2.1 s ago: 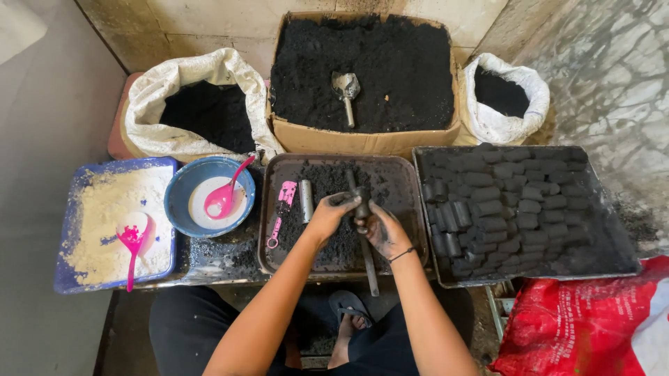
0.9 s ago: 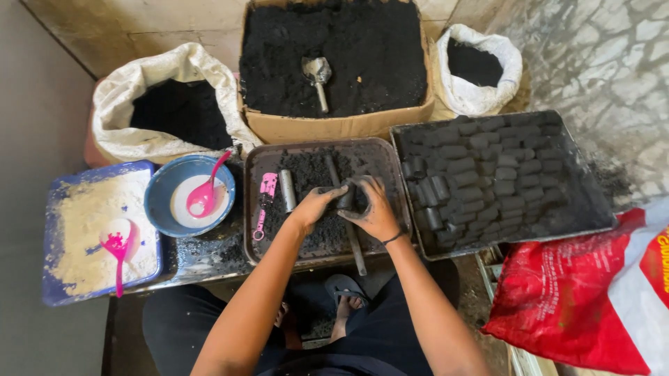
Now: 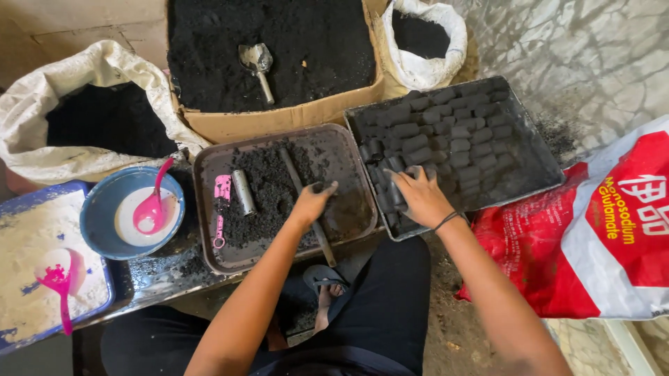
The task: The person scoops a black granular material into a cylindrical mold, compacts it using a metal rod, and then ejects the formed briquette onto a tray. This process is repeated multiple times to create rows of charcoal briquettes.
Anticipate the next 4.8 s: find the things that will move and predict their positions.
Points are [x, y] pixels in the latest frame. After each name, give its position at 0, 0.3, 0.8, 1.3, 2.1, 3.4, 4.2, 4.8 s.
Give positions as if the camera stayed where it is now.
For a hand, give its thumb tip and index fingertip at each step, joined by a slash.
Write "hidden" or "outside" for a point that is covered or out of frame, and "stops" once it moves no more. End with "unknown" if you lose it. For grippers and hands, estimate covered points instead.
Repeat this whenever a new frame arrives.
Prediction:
cylindrical charcoal briquette: [396, 192] [397, 198] [397, 199] [399, 170] stops
metal tube mold: [244, 192] [244, 192] [244, 192] [242, 186] [262, 190] [286, 201] stops
long metal rod: [309, 211] [309, 211] [309, 211] [309, 211] [308, 208] [332, 187] stops
left hand: [342, 184]/[329, 188] [317, 180]/[312, 184] [289, 179]/[283, 186] [252, 193]/[231, 193] [277, 209]/[260, 188] [268, 245]/[247, 191] [267, 231]/[252, 192] [260, 224]/[250, 202]
right hand: [403, 207]/[393, 178] [410, 200]/[392, 182] [416, 203]/[394, 185] [339, 230]/[339, 203] [310, 239]/[321, 223] [295, 239]/[303, 189] [289, 227]/[297, 186] [296, 219]/[305, 193]

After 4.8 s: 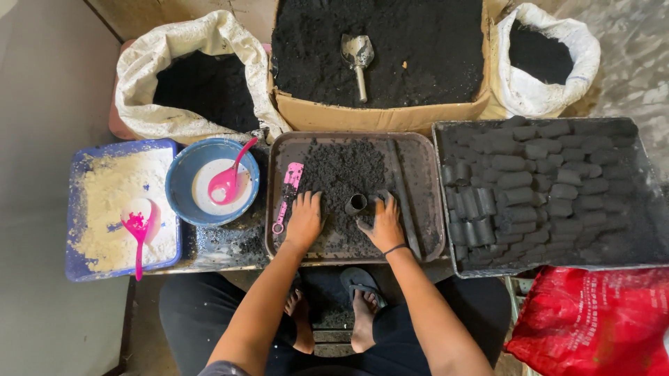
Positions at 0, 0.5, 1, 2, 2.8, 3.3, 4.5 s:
left hand: [321, 218]/[317, 195] [330, 229]/[320, 195] [324, 223]/[316, 200] [339, 170]/[339, 164] [335, 170]/[332, 173] [360, 192]/[344, 175] [360, 211]/[351, 184]
right hand: [359, 223]/[375, 199] [357, 222]/[370, 192] [365, 217]/[371, 198] [364, 179]/[373, 167] [358, 192]/[361, 180] [380, 187]/[365, 174] [364, 203]/[361, 183]

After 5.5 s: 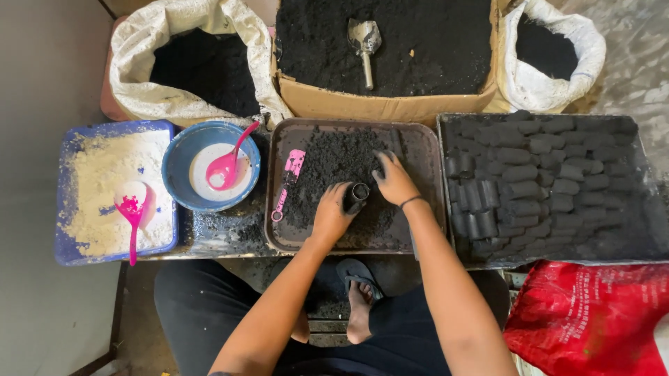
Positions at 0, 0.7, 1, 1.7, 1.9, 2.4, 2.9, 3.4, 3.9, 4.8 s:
left hand: [359, 207]/[353, 185] [358, 206]/[353, 184] [332, 240]/[321, 179] [305, 231]/[307, 194] [333, 229]/[327, 191] [358, 206]/[354, 182] [329, 251]/[317, 192] [340, 231]/[319, 182] [337, 227]/[326, 179] [363, 202]/[357, 182]
right hand: [372, 171]/[375, 154] [362, 221]/[370, 178] [364, 216]/[369, 179] [371, 192]/[369, 175] [367, 193]/[361, 174] [361, 188]/[357, 183] [363, 245]/[380, 198] [355, 228]/[372, 187] [363, 229]/[376, 190] [367, 181]/[372, 173]

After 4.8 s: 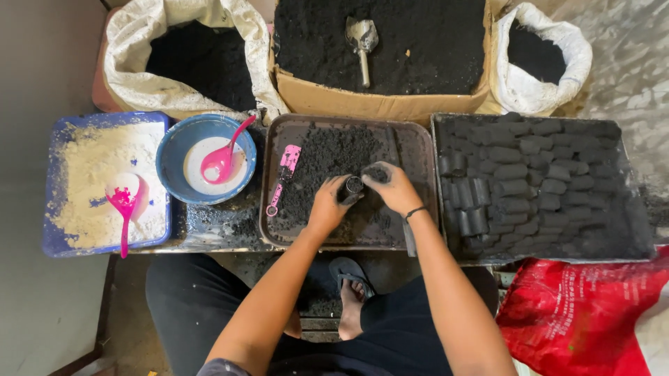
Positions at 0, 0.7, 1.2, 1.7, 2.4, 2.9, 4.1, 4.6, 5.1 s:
right hand: [363, 175]/[367, 168] [360, 181]/[359, 170] [361, 175]/[359, 171] [360, 180]/[356, 171] [364, 217]/[391, 198] [374, 206]/[396, 189] [374, 199]/[376, 185] [378, 181]/[381, 179] [369, 174]/[375, 166]

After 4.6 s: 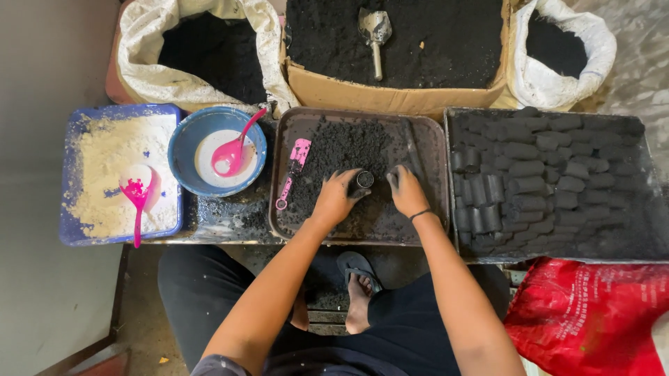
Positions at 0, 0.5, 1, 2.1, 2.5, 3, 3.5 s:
left hand: [364, 195]/[362, 172] [364, 194]/[362, 172] [362, 194]/[361, 173] [358, 196]/[359, 171] [357, 198]/[360, 173] [362, 203]/[356, 160] [359, 192]/[349, 161]
right hand: [389, 176]/[391, 174] [380, 168]/[386, 161] [377, 212]/[389, 168] [373, 179]/[368, 161] [364, 180]/[363, 174] [397, 167]/[400, 171] [417, 206]/[425, 186]

